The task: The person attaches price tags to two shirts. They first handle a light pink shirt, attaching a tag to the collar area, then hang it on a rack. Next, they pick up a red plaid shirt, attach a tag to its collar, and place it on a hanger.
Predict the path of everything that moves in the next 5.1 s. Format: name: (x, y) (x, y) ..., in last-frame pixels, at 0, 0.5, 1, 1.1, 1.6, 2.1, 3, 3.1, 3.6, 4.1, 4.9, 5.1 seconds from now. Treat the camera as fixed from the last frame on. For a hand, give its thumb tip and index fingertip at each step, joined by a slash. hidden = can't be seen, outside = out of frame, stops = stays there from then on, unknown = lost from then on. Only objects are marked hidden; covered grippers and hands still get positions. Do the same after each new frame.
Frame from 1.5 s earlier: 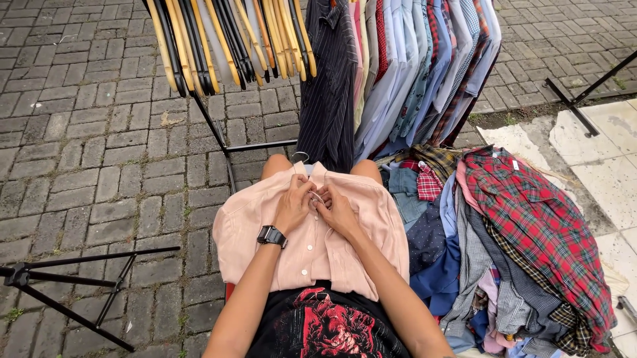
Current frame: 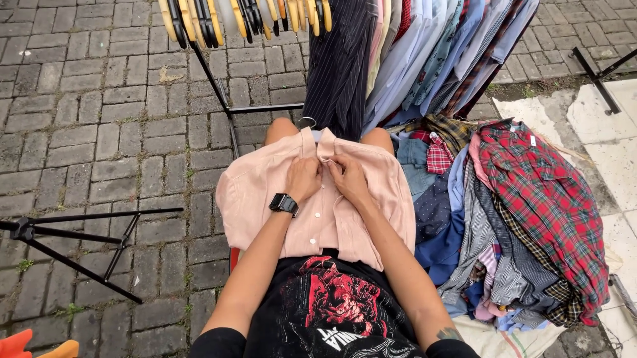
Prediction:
left hand: (320, 174)/(318, 175) (321, 168)/(316, 155) (321, 168)/(315, 155) (322, 167)/(317, 156) (323, 165)/(323, 164) (325, 171)/(320, 173) (319, 169)/(317, 163) (319, 169)/(317, 160) (319, 170)/(318, 165) (322, 185)/(320, 180) (319, 181)/(317, 174) (319, 181)/(318, 173)
right hand: (329, 162)/(325, 160) (326, 167)/(324, 164) (324, 172)/(323, 164) (324, 172)/(323, 164) (327, 168)/(325, 163) (330, 169)/(329, 164) (326, 168)/(321, 164) (324, 171)/(323, 167) (351, 151)/(347, 154) (335, 175)/(336, 179) (324, 189)/(324, 186) (333, 174)/(331, 175)

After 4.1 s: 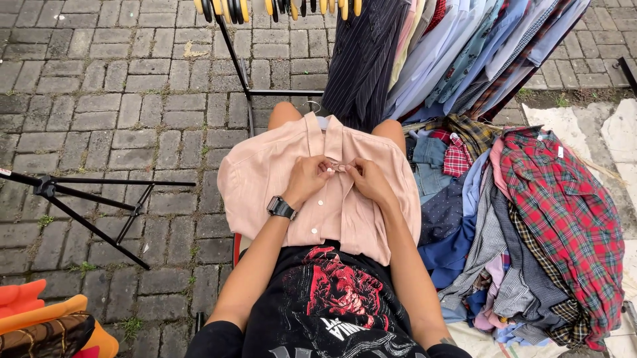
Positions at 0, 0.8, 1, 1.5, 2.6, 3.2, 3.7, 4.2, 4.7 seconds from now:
left hand: (332, 175)/(331, 169) (329, 170)/(328, 163) (329, 170)/(330, 162) (335, 170)/(335, 166) (334, 169)/(334, 164) (332, 168)/(333, 165) (329, 174)/(334, 167) (327, 208)/(321, 203) (329, 197)/(328, 196)
right hand: (347, 166)/(347, 170) (334, 178)/(334, 176) (345, 165)/(343, 166) (338, 166)/(337, 163) (341, 159)/(338, 168) (334, 171)/(335, 167) (337, 164)/(348, 173) (325, 195)/(343, 203) (341, 200)/(343, 202)

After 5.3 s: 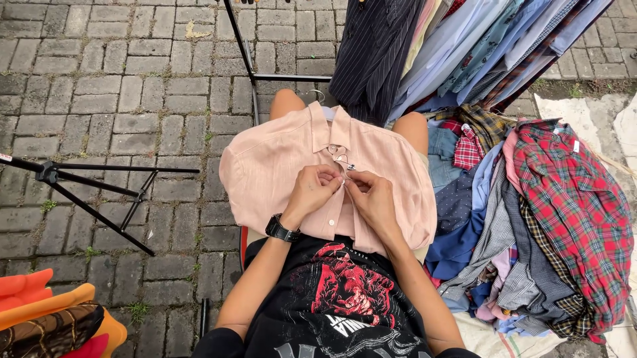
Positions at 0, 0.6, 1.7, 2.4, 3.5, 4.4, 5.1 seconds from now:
left hand: (339, 181)/(340, 177) (341, 180)/(339, 169) (340, 178)/(335, 168) (342, 184)/(340, 164) (331, 230)/(329, 230) (343, 215)/(346, 208) (342, 216)/(340, 193)
right hand: (348, 182)/(346, 173) (354, 175)/(349, 164) (343, 186)/(352, 146) (345, 185)/(358, 151) (344, 227)/(353, 218) (348, 216)/(345, 200) (352, 213)/(355, 189)

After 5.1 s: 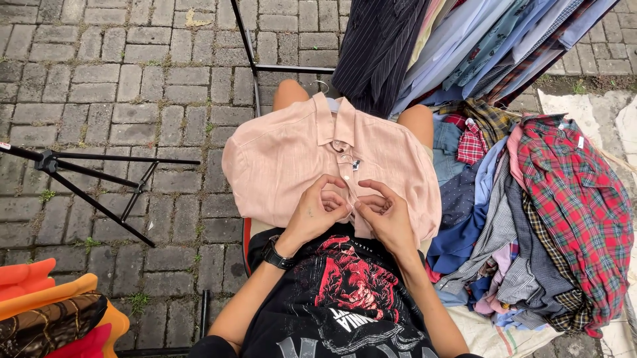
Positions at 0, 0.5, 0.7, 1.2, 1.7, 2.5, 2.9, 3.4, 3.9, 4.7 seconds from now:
left hand: (347, 209)/(345, 186) (347, 207)/(346, 185) (346, 203)/(343, 180) (349, 200)/(345, 175) (347, 203)/(346, 175) (335, 209)/(332, 208) (341, 187)/(340, 187) (354, 194)/(345, 184) (346, 208)/(341, 191) (354, 196)/(347, 199)
right hand: (357, 206)/(360, 182) (354, 206)/(360, 177) (356, 203)/(357, 181) (344, 207)/(355, 176) (356, 202)/(361, 171) (378, 210)/(371, 205) (363, 193)/(382, 173) (371, 198)/(385, 198) (385, 196)/(395, 199) (363, 202)/(365, 198)

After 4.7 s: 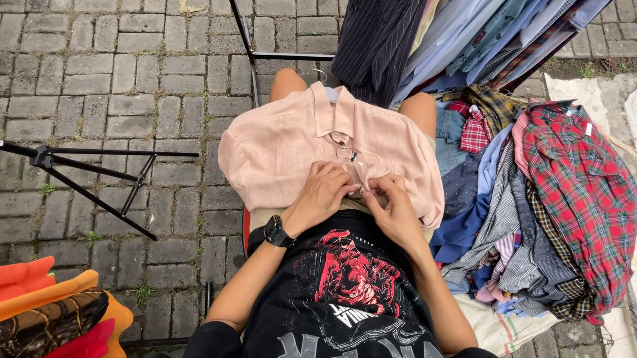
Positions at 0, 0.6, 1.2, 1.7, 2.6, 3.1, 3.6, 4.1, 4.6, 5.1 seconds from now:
left hand: (355, 189)/(348, 192) (354, 176)/(350, 187) (349, 180)/(350, 187) (352, 183)/(354, 181) (349, 188)/(349, 193) (351, 189)/(349, 186) (350, 182)/(350, 182) (335, 170)/(340, 156) (347, 152)/(347, 146) (348, 172)/(346, 168)
right hand: (364, 195)/(366, 191) (349, 189)/(356, 184) (351, 191)/(353, 186) (357, 189)/(355, 182) (357, 190)/(355, 184) (357, 191)/(355, 189) (351, 191)/(356, 185) (374, 158)/(376, 153) (372, 176)/(381, 180) (369, 183)/(373, 177)

